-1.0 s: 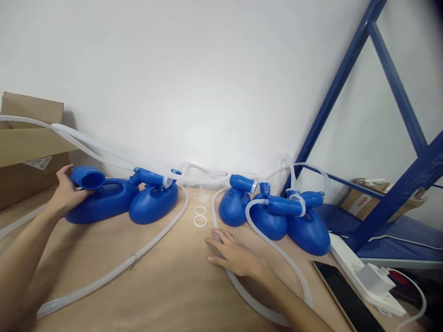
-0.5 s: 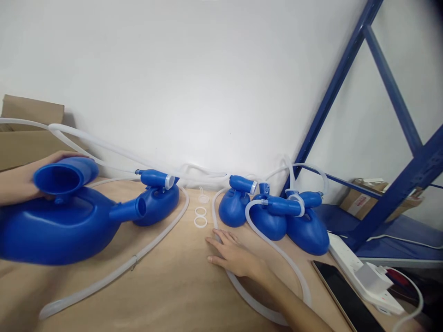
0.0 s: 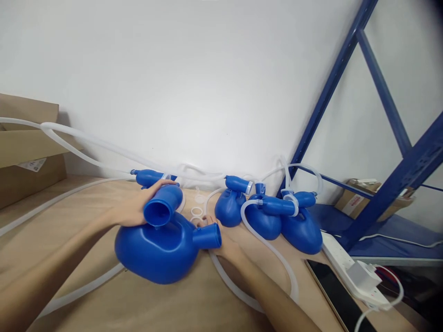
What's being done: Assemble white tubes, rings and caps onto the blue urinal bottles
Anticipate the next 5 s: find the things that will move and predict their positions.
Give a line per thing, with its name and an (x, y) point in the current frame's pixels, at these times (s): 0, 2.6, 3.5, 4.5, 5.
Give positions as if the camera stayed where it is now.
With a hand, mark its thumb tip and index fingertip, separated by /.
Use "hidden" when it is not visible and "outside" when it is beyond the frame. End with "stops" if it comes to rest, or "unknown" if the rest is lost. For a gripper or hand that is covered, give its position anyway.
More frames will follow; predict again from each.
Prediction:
blue urinal bottle: (159, 251) hidden (178, 246) stops
blue funnel attachment with handle: (163, 205) hidden (227, 289) stops
white ring: (197, 221) (218, 213) stops
right hand: (200, 237)/(195, 225) (209, 216)/(208, 202) (203, 219)/(209, 201) (217, 188)/(195, 203) (210, 191)/(198, 200)

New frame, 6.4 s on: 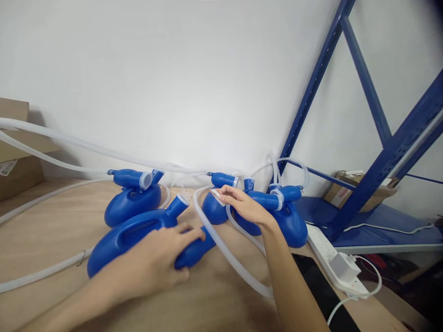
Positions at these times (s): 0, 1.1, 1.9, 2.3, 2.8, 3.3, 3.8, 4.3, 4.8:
blue funnel attachment with handle: (195, 249) (177, 201) (181, 204) (183, 204) (132, 169) (139, 185) (161, 184) (171, 187) (183, 197)
white ring: (217, 197) (222, 198) (223, 202) (220, 194) (158, 165) (157, 185) (192, 184) (205, 187) (218, 196)
white cap with strap: hidden hidden hidden hidden hidden hidden (220, 181) (217, 189) (222, 198)
left hand: (179, 267)/(207, 239) (180, 219)/(181, 194) (182, 231)/(180, 195) (179, 227)/(189, 207) (132, 186)/(130, 150) (141, 200)/(149, 166) (161, 197)/(161, 165) (173, 200)/(169, 170) (179, 220)/(184, 183)
right hand: (218, 194)/(221, 200) (226, 190)/(208, 172) (229, 198)/(207, 176) (224, 184)/(219, 159) unknown

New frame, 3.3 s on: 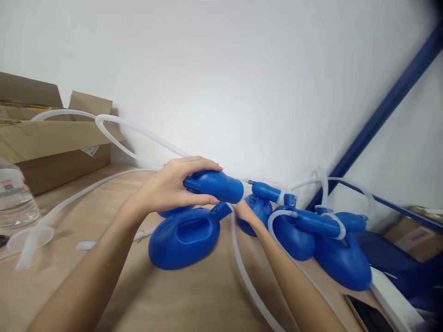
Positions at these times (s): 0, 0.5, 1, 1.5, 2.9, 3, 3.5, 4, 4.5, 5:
blue funnel attachment with handle: (213, 186) (233, 188) (240, 193) (257, 206) (256, 228) (251, 228) (262, 240) (243, 215) stops
white ring: (242, 191) (272, 196) (283, 201) (307, 216) hidden hidden (310, 238) (296, 228) (286, 220) (285, 225)
white cap with strap: hidden (288, 196) (281, 203) (305, 217) (341, 270) (349, 282) (310, 243) (292, 208) (293, 217) (297, 227)
left hand: (222, 202)/(223, 170) (242, 204)/(232, 170) (250, 208)/(238, 176) (256, 230)/(262, 193) (265, 254)/(259, 206) (266, 255)/(258, 207) (255, 247)/(281, 214) (250, 230)/(253, 205) (255, 223)/(256, 197) (255, 224)/(254, 196)
right hand: (234, 194)/(238, 195) (295, 181)/(286, 175) (281, 189)/(279, 190) (314, 185)/(292, 175) (307, 223)/(322, 177) (313, 230)/(337, 181) (286, 199)/(270, 176) (283, 210)/(279, 186) (288, 205)/(285, 194) (290, 214)/(276, 194)

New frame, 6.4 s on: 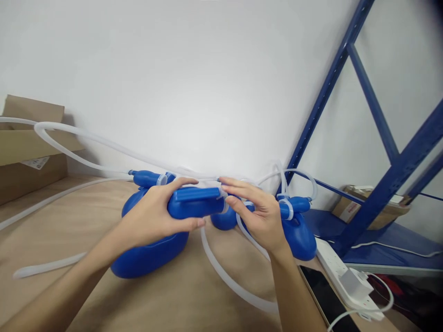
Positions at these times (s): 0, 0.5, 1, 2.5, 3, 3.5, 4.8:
blue urinal bottle: (149, 256) (150, 244) (154, 248) (170, 243) (169, 257) (166, 264) (160, 275)
blue funnel attachment with handle: (196, 204) (164, 193) (164, 203) (154, 224) stops
white ring: hidden hidden (200, 213) (208, 216) (211, 218) (211, 222) hidden
white ring: (226, 203) hidden hidden (158, 201) stops
white cap with strap: (226, 198) hidden hidden (159, 199) stops
white tube with cap: (42, 203) (42, 203) (42, 203) hidden hidden (127, 211) (192, 190)
left hand: (206, 217)/(198, 183) (152, 204)/(167, 179) (160, 198)/(172, 191) unknown
right hand: (226, 197)/(218, 185) (186, 220)/(187, 196) (188, 223)/(193, 206) (196, 228)/(203, 212) (201, 236)/(205, 221) (198, 238)/(191, 218) (210, 224)/(206, 184)

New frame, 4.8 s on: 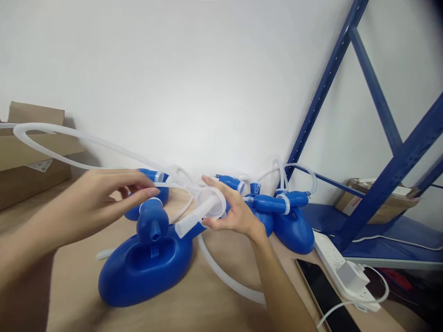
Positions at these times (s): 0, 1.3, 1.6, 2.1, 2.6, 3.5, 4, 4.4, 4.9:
white tube with cap: (181, 186) (193, 193) (192, 197) (191, 197) (189, 197) (187, 196) (191, 208) (191, 208) (193, 205)
left hand: (156, 192)/(153, 194) (135, 247)/(142, 231) (134, 248)/(142, 226) (133, 248)/(142, 227) (133, 247)/(141, 224) (133, 248)/(144, 229) (132, 248)/(143, 228) stops
right hand: (200, 219)/(196, 180) (184, 229)/(194, 214) (184, 244)/(196, 217) (184, 240)/(194, 221) unknown

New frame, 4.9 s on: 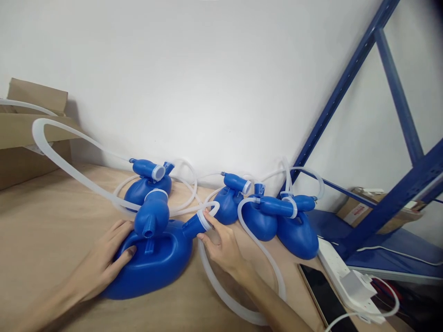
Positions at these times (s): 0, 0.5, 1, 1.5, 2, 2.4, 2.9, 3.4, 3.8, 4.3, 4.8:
blue urinal bottle: (150, 263) (149, 264) (149, 265) (148, 265) (149, 264) (148, 264) (148, 265) (149, 266) (148, 270) stops
left hand: (133, 240)/(142, 222) (135, 242)/(143, 225) (133, 244)/(142, 227) (134, 243)/(144, 223) (133, 243)/(144, 222) (133, 244)/(146, 222) (132, 242)/(147, 223) (132, 244)/(146, 223) (130, 245)/(144, 227) (128, 250)/(143, 233) (131, 250)/(143, 232)
right hand: (200, 233)/(201, 210) (205, 237)/(198, 213) (202, 216)/(201, 218) (202, 225)/(197, 207) (190, 249)/(198, 207) (189, 246)/(196, 208) (191, 235)/(200, 223) (196, 249)/(195, 211) (194, 246)/(198, 224) (188, 229)/(207, 231) (186, 242)/(185, 234)

